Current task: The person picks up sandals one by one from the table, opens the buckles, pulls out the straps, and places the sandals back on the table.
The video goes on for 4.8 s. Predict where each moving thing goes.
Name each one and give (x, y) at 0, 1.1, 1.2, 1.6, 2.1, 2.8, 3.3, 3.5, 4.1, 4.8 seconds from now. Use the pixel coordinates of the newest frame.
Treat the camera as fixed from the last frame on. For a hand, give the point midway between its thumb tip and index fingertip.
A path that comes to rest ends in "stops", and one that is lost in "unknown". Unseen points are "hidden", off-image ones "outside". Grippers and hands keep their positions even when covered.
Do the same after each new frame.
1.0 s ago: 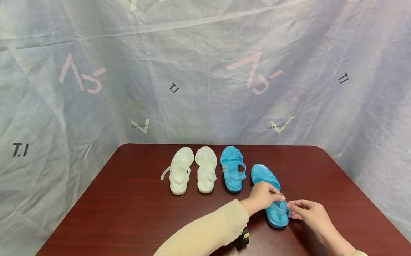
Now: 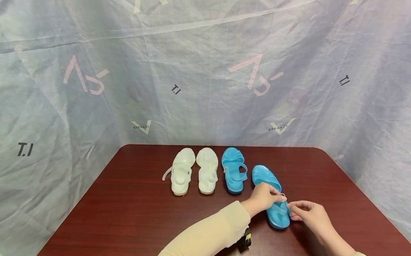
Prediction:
right hand: (290, 205) (289, 205) (289, 204) (289, 204) (290, 206) (289, 202) (290, 206) (290, 208) (288, 202) (287, 195)

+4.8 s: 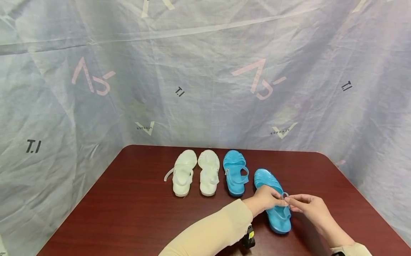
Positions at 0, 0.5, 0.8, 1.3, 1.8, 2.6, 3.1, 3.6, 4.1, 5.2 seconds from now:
left hand: (286, 203) (286, 205) (287, 205) (287, 204) (286, 201) (283, 198) (282, 197) (280, 198) (278, 197) (282, 197)
right hand: (289, 198) (286, 196) (285, 192) (293, 184) (283, 193) (283, 201) stops

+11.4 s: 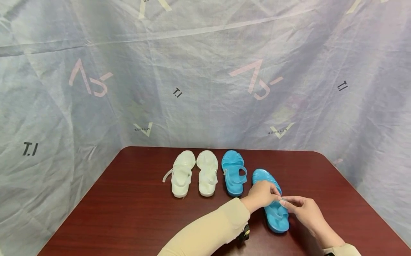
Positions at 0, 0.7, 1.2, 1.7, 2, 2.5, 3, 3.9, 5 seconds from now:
left hand: (282, 198) (280, 198) (278, 199) (277, 199) (275, 198) (274, 200) (281, 197) (277, 197) (259, 192)

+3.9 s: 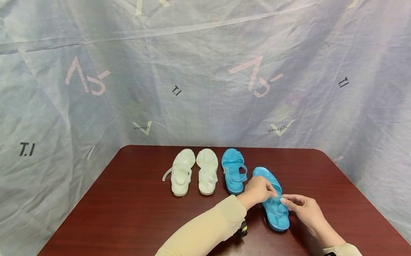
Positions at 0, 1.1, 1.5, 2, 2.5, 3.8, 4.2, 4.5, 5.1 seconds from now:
left hand: (278, 195) (259, 191) (263, 201) (265, 207) (269, 207) (270, 205) stops
right hand: (282, 197) (285, 200) (284, 202) (282, 206) (281, 207) (280, 207) (280, 206) stops

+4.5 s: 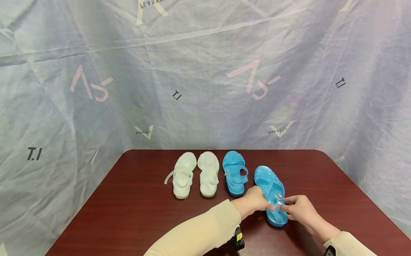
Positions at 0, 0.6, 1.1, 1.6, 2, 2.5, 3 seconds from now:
blue sandal: (272, 196) (272, 194) (271, 193) (271, 191) (270, 190) (270, 188) (269, 186)
left hand: (271, 204) (271, 202) (270, 200) (270, 198) (269, 197) (269, 194) (268, 191)
right hand: (280, 205) (280, 203) (280, 202) (280, 201) (279, 198) (280, 196) (279, 193)

